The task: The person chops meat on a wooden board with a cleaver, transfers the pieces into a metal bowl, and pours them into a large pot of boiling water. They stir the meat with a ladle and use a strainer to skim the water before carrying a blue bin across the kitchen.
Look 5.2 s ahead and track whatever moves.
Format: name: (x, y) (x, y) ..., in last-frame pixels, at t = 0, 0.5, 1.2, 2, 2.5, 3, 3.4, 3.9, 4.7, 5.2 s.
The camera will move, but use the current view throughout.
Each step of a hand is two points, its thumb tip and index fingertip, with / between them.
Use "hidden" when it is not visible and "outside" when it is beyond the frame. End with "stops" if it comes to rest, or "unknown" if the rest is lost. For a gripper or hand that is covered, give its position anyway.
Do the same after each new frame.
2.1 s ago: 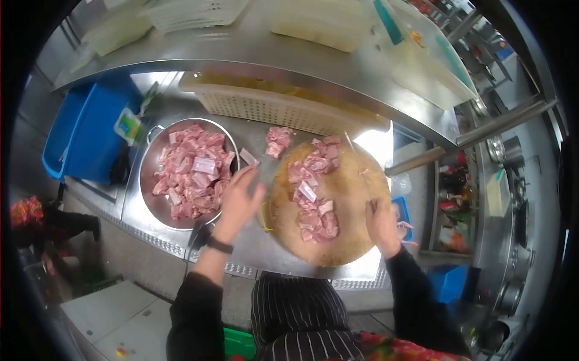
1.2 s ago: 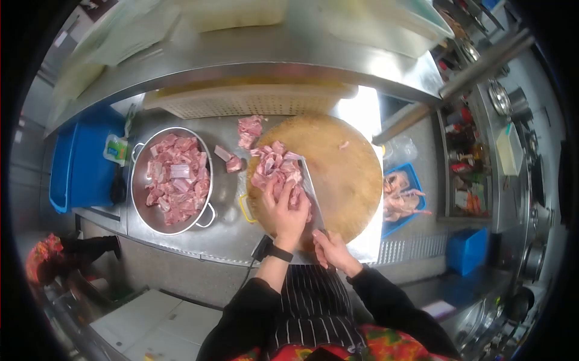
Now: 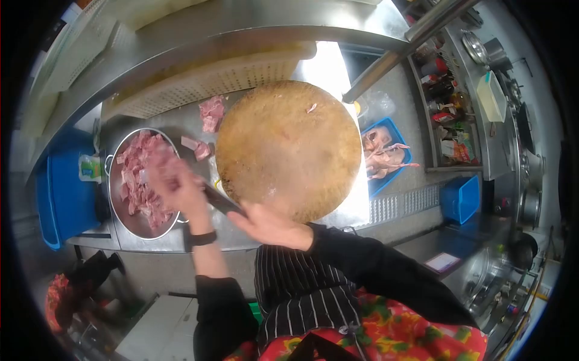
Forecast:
steel cleaver: (208, 192) (271, 129) (260, 115) (260, 115) (260, 115) (260, 115) hidden hidden hidden hidden
two-handled metal bowl: (145, 183) (145, 183) (145, 183) (145, 185) (146, 195) (128, 171) (131, 164) (123, 146) (106, 127) (95, 128)
left hand: (181, 160)/(165, 155) (191, 217)/(190, 212) (196, 266)/(200, 269) (170, 220)/(177, 215) (161, 240)/(161, 234) (123, 226)/(127, 221) (121, 216)/(123, 208) (99, 163)/(107, 157) (81, 150)/(90, 144) (80, 145)/(86, 136)
right hand: (233, 214)/(244, 208) (296, 154)/(298, 137) (202, 165)/(183, 155) (176, 140)/(169, 122) (153, 167)/(148, 149) (154, 145)/(161, 136) (131, 188)/(138, 185) (110, 192)/(114, 191) (85, 186)/(91, 181) (84, 183)/(91, 186)

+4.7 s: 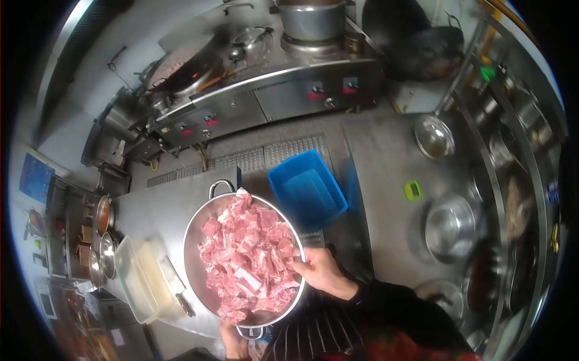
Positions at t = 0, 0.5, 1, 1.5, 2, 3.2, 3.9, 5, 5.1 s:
two-handled metal bowl: (244, 260) (240, 257) (170, 182) (147, 101) (170, 66) (117, 293) hidden hidden hidden
long metal ladle: (231, 66) (231, 66) (231, 66) (231, 66) (197, 81) (230, 75) (176, 95) (167, 102) (163, 107)
left hand: (234, 313)/(235, 303) (226, 312)/(225, 299) (146, 242)/(151, 232) (121, 101)/(122, 105) (153, 60)/(154, 56) (123, 304)/(123, 303) (123, 192)/(127, 190) (146, 145)/(143, 147) (146, 145)/(143, 148)
right hand: (291, 263)/(290, 257) (285, 273)/(292, 274) (226, 234)/(230, 221) (244, 226)/(251, 222) (238, 160)/(240, 162) (247, 90)/(252, 85) (198, 108)/(207, 101) (193, 110)/(198, 108) (183, 122)/(187, 123)

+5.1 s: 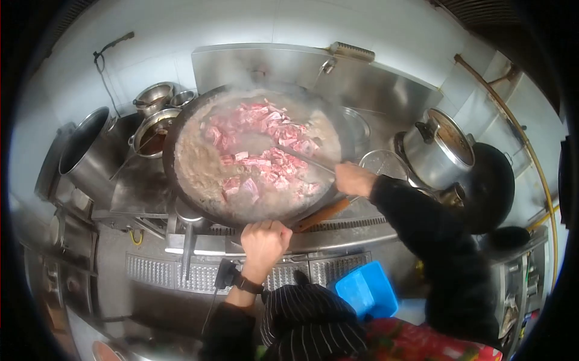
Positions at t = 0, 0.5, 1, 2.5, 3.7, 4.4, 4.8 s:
long metal ladle: (303, 158) (363, 180) (282, 201) (330, 152) hidden (287, 73) (276, 80)
right hand: (341, 183)/(344, 183) (433, 225)/(427, 198) (314, 238)/(313, 217) (382, 176)/(395, 177) (302, 159)/(317, 175) (314, 97)/(319, 99) (310, 96)/(311, 91)

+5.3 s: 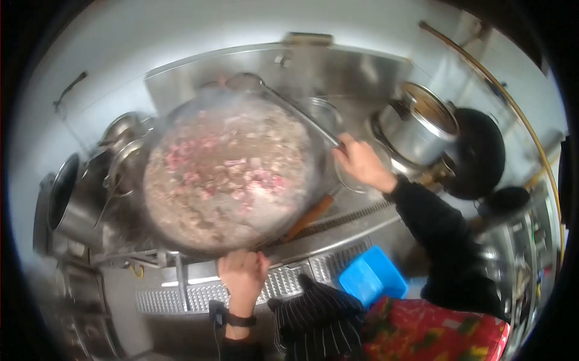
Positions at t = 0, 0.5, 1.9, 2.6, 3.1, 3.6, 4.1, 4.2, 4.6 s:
long metal ladle: (294, 111) (382, 149) (347, 135) (341, 129) (379, 146) (384, 157) (382, 162) (378, 146) (357, 129)
wire strainer with wooden handle: (355, 173) (355, 173) (355, 173) (355, 173) (355, 173) (355, 173) (346, 168) (338, 166) (339, 162)
left hand: (262, 259)/(258, 264) (304, 230)/(300, 218) (324, 253)/(313, 238) (304, 229)/(291, 216) (340, 176)/(340, 178) (332, 166)/(334, 165) (342, 223)/(330, 217) (339, 226)/(326, 217) (336, 228)/(328, 218)
right hand: (336, 152)/(342, 145) (388, 180)/(389, 181) (349, 153)/(350, 155) (345, 139)/(346, 141) (396, 166)/(392, 167) (415, 193)/(412, 182) (396, 192)/(396, 183) (394, 181)/(396, 171) (372, 151)/(372, 148)

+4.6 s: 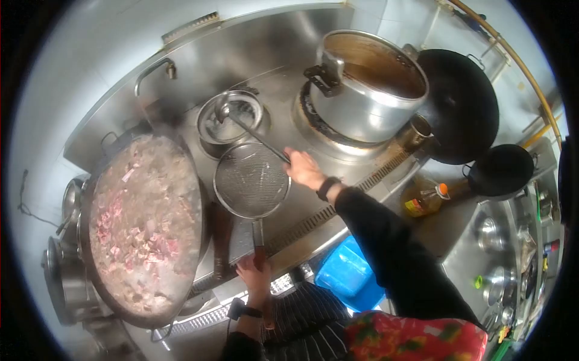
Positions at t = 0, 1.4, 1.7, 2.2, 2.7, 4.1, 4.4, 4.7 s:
long metal ladle: (257, 137) (237, 149) (249, 170) (239, 165) (278, 176) (254, 206) (287, 226) (285, 234)
left hand: (265, 265)/(253, 254) (311, 305)/(311, 293) (296, 312)/(303, 304) (265, 283)/(282, 269) (275, 286)/(295, 270) (291, 296)/(297, 291) stops
right hand: (286, 162)/(287, 155) (239, 163)/(240, 177) (234, 177)/(243, 186) (223, 222)/(230, 219) (251, 217)/(256, 214) (313, 240)/(313, 211) (334, 265)/(341, 229) (340, 277)/(351, 241)

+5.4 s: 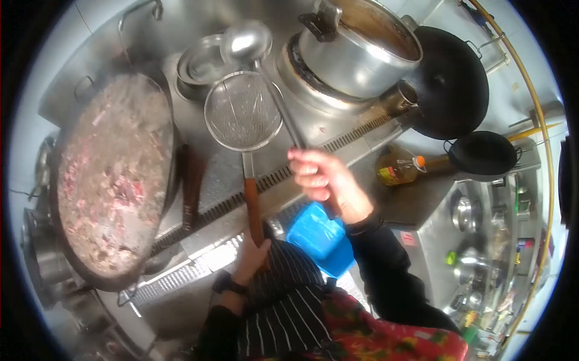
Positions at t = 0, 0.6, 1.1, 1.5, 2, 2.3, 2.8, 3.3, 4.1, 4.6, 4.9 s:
long metal ladle: (277, 104) (357, 99) (253, 147) (267, 140) (292, 131) (298, 141) (249, 109) (144, 227) (58, 184) (119, 174) (115, 187)
wire strainer with wooden handle: (243, 112) (226, 133) (226, 133) (234, 117) (252, 105) (260, 102) stops
left hand: (268, 240)/(250, 228) (281, 224)/(273, 212) (326, 222)/(330, 219) (274, 230)/(274, 230) (279, 236)/(264, 235) (294, 233)/(284, 232) (197, 285)/(198, 284) (120, 290)/(127, 301) (123, 293)/(124, 299) (127, 293)/(130, 298) (67, 329)/(73, 335)
right hand: (299, 154)/(295, 157) (435, 146)/(427, 161) (279, 195)/(269, 205) (287, 199)/(281, 203) (298, 180)/(303, 184) (306, 187)/(309, 188) (262, 202)/(261, 187) (227, 269)/(217, 238) (88, 192)/(98, 176) (171, 172)/(169, 166) (193, 215)/(210, 200)

